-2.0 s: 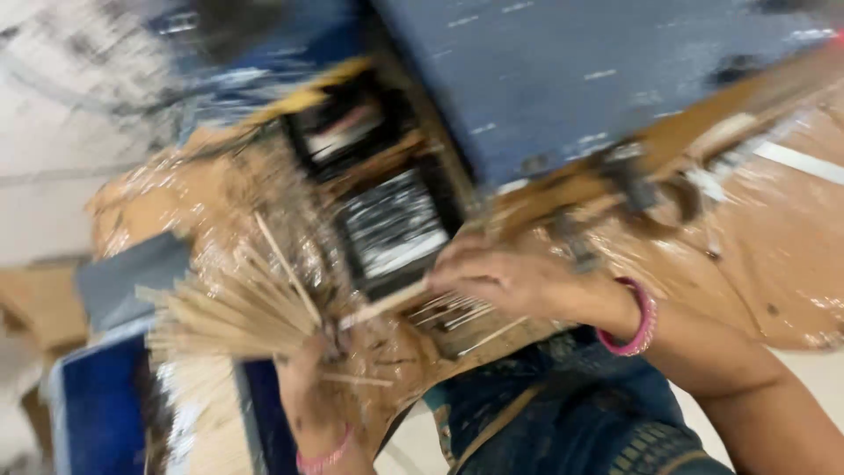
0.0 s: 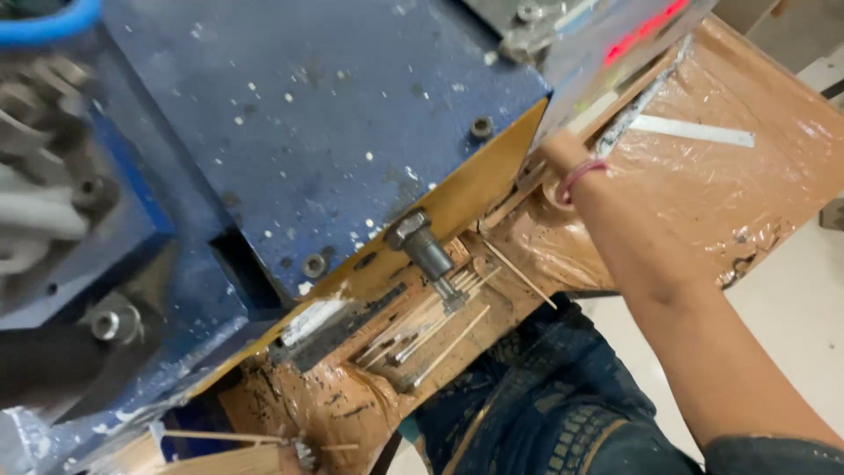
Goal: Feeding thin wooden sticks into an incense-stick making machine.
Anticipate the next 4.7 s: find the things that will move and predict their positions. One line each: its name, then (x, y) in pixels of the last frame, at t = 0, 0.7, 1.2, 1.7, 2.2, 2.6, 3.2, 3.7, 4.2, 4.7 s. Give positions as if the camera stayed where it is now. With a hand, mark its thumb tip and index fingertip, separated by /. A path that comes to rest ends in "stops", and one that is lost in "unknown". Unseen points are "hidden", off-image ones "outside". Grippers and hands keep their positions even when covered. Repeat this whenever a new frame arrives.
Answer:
fanned bundle of wooden sticks: hidden hidden (257, 453) (157, 435) (174, 353) (174, 352) (161, 359) (238, 466) (169, 354) (179, 334)
thin wooden stick: hidden hidden (395, 390) (309, 341) (310, 301) (309, 300) hidden hidden hidden hidden
right hand: (521, 145)/(517, 143) (495, 195)/(490, 185) (431, 369)/(422, 368) (406, 299)/(352, 302) (397, 284)/(347, 261) (382, 285)/(353, 267) (332, 287)/(288, 246) (440, 300)/(441, 290) (380, 288)/(329, 290) (354, 289)/(306, 259)

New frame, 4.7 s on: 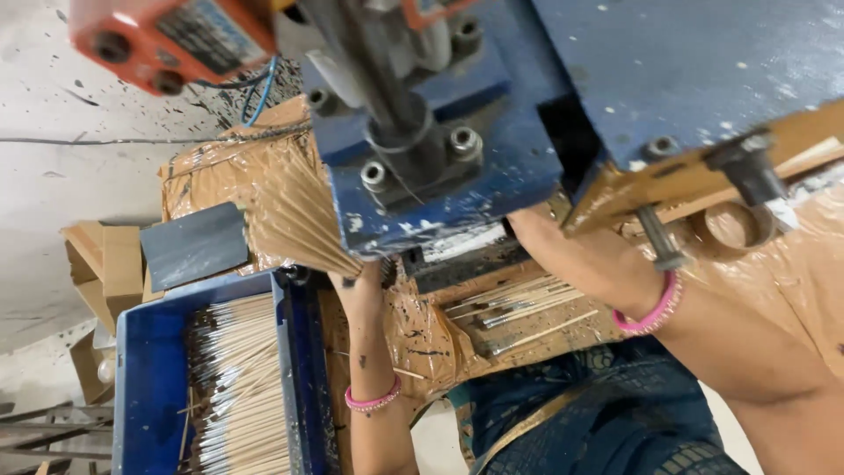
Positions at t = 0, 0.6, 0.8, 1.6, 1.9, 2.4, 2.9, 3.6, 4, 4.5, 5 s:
fanned bundle of wooden sticks: (301, 215) (390, 354) (320, 307) (238, 337) (251, 341) (284, 283) (299, 205) (368, 350) (294, 226) (307, 218) (294, 354)
thin wooden stick: hidden (473, 301) (415, 270) (379, 304) (394, 301) (437, 280) hidden hidden hidden hidden hidden
thin wooden stick: hidden hidden hidden hidden hidden hidden hidden (449, 297) (424, 228) hidden hidden
left hand: (375, 250)/(358, 238) (384, 338)/(385, 323) (385, 330)/(392, 315) (328, 336)/(320, 331) (342, 347)/(328, 332) (370, 294)/(364, 286) (365, 239)/(355, 229) (392, 332)/(380, 318) (367, 250)/(353, 239) (368, 240)/(362, 230) (349, 366)/(365, 340)
right hand: (515, 216)/(486, 171) (529, 301)/(519, 276) (495, 279)/(482, 255) (599, 191)/(589, 188) (638, 184)/(614, 158) (519, 270)/(489, 253) (523, 210)/(495, 168) (533, 291)/(523, 261) (508, 232)/(472, 218) (531, 212)/(494, 184) (628, 236)/(629, 220)

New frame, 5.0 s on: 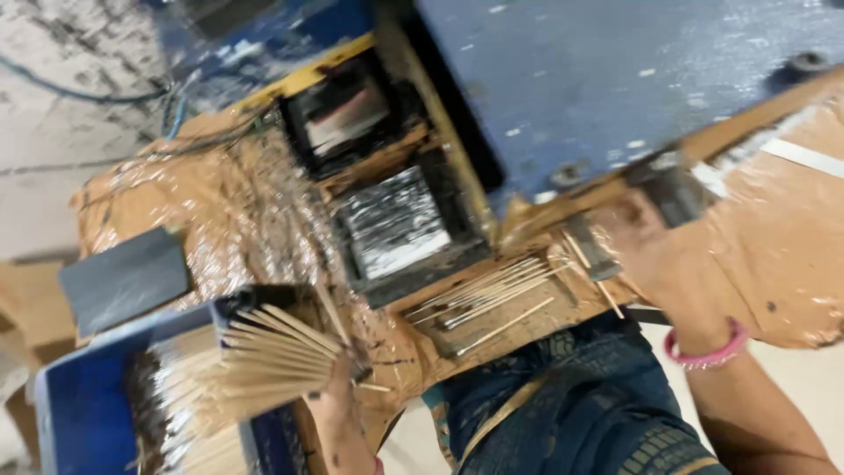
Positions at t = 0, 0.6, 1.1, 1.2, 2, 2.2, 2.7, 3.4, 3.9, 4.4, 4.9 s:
fanned bundle of wooden sticks: (270, 363) (264, 212) (274, 228) (297, 263) (239, 261) (270, 199) (259, 239) (295, 304) (265, 207) (237, 315) (283, 289)
thin wooden stick: (332, 315) (400, 215) (396, 239) (395, 245) hidden hidden hidden hidden hidden hidden hidden
thin wooden stick: hidden hidden hidden hidden (386, 259) (385, 251) (383, 223) hidden hidden hidden hidden
thin wooden stick: hidden hidden hidden hidden hidden hidden hidden (358, 259) (285, 150) (275, 278) (426, 280)
left hand: (329, 370)/(345, 342) (340, 239)/(331, 231) (344, 249)/(334, 245) (350, 275)/(342, 271) (326, 280)/(320, 266) (344, 232)/(334, 226) (333, 254)/(327, 247) (357, 325)/(351, 308) (338, 234)/(326, 226) (308, 308)/(285, 312) (353, 311)/(350, 293)
right hand: (602, 223)/(602, 207) (501, 218)/(462, 205) (497, 209)/(469, 181) (504, 228)/(475, 199) (463, 240)/(432, 238) (497, 218)/(462, 195) (485, 227)/(457, 204) (476, 269)/(461, 261) (502, 219)/(482, 191) (588, 189)/(594, 184) (482, 268)/(471, 256)

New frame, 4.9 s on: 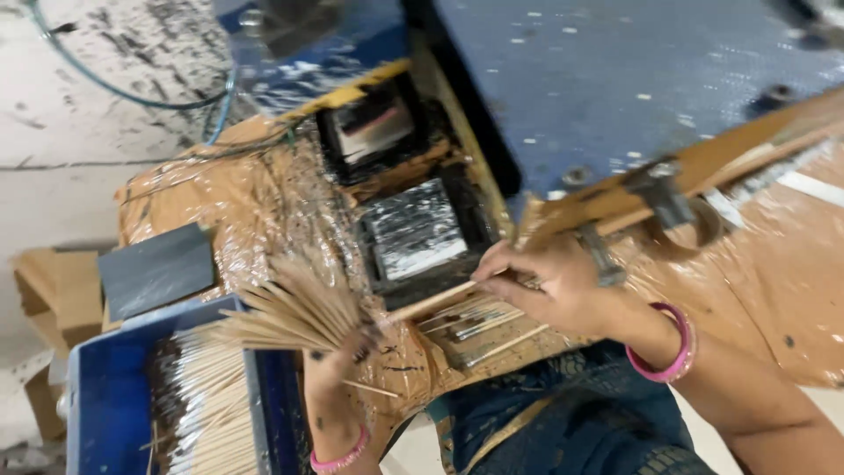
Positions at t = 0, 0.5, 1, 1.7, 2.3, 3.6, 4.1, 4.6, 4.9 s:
fanned bundle of wooden sticks: (293, 310) (276, 229) (259, 324) (248, 245) (255, 268) (281, 232) (263, 340) (253, 278) (269, 234)
thin wooden stick: hidden hidden hidden hidden hidden hidden (311, 285) (387, 273) (389, 270)
left hand: (361, 332)/(358, 314) (344, 255)/(329, 247) (328, 320)/(317, 315) (331, 251)/(324, 253) (331, 274)/(314, 273) (350, 256)/(334, 241) (332, 327)/(324, 323) (334, 293)/(332, 286) (341, 258)/(330, 249)
right hand: (487, 289)/(477, 277) (499, 233)/(470, 196) (581, 221)/(574, 207) (487, 231)/(441, 218) (479, 222)/(462, 191) (485, 225)/(461, 193) (597, 205)/(611, 187) (460, 260)/(434, 251) (484, 232)/(456, 205)

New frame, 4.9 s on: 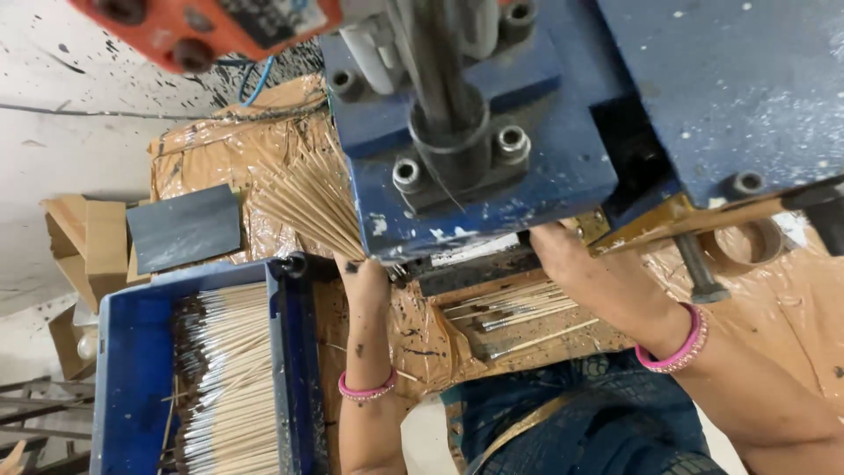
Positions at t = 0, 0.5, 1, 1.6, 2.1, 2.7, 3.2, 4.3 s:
fanned bundle of wooden sticks: (314, 205) (346, 273) (385, 345) (305, 204) (302, 287) (343, 272) (314, 202) (303, 220)
thin wooden stick: hidden hidden (473, 298) (482, 273) (492, 246) hidden hidden hidden
thin wooden stick: hidden hidden hidden hidden hidden (403, 253) (337, 142) (438, 248)
left hand: (382, 238)/(371, 227) (381, 272)/(375, 268) (382, 327)/(374, 312) (376, 235)/(362, 219) (362, 282)/(353, 277) (405, 304)/(407, 296) (380, 230)/(373, 220) (373, 253)/(369, 248)
right hand: (548, 234)/(522, 202) (561, 237)/(541, 215) (526, 303)/(516, 277) (546, 232)/(510, 196) (610, 253)/(593, 228) (540, 287)/(518, 271) (553, 236)/(535, 207) (529, 257)/(503, 242)

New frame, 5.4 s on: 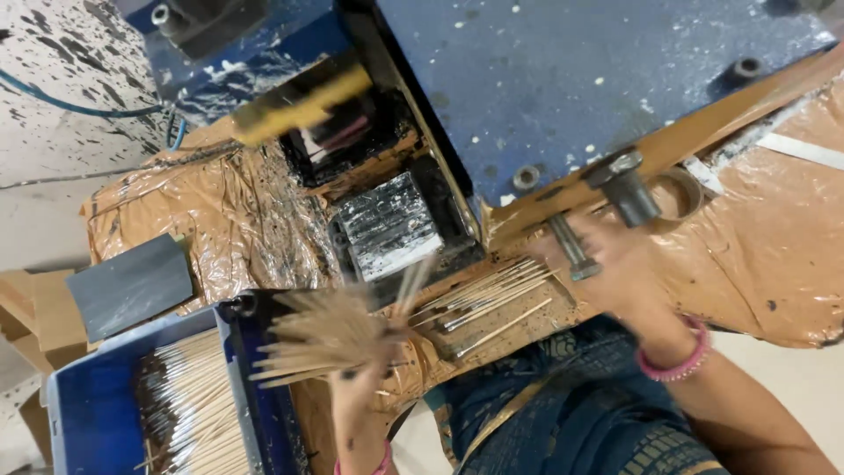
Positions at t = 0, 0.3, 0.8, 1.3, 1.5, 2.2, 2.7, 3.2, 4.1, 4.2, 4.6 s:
fanned bundle of wooden sticks: (327, 336) (262, 285) (275, 232) (275, 331) (278, 378) (253, 217) (264, 285) (423, 333) (272, 237) (277, 290) (410, 336)
thin wooden stick: hidden hidden hidden hidden hidden hidden hidden (470, 301) (425, 248) (420, 242) hidden
left hand: (379, 345)/(375, 334) (334, 305)/(329, 292) (341, 248)/(331, 235) (327, 321)/(326, 317) (342, 342)/(339, 337) (331, 243)/(323, 236) (326, 279)/(324, 274) (409, 347)/(412, 330) (339, 253)/(339, 251) (335, 279)/(334, 274) (400, 355)/(397, 340)
right hand: (547, 247)/(551, 239) (465, 276)/(446, 266) (487, 228)/(462, 199) (603, 199)/(604, 197) (558, 240)/(561, 232) (478, 224)/(452, 198) (515, 241)/(482, 222) (510, 277)/(497, 273) (484, 220)/(461, 195) (513, 217)/(505, 192) (514, 282)/(505, 271)

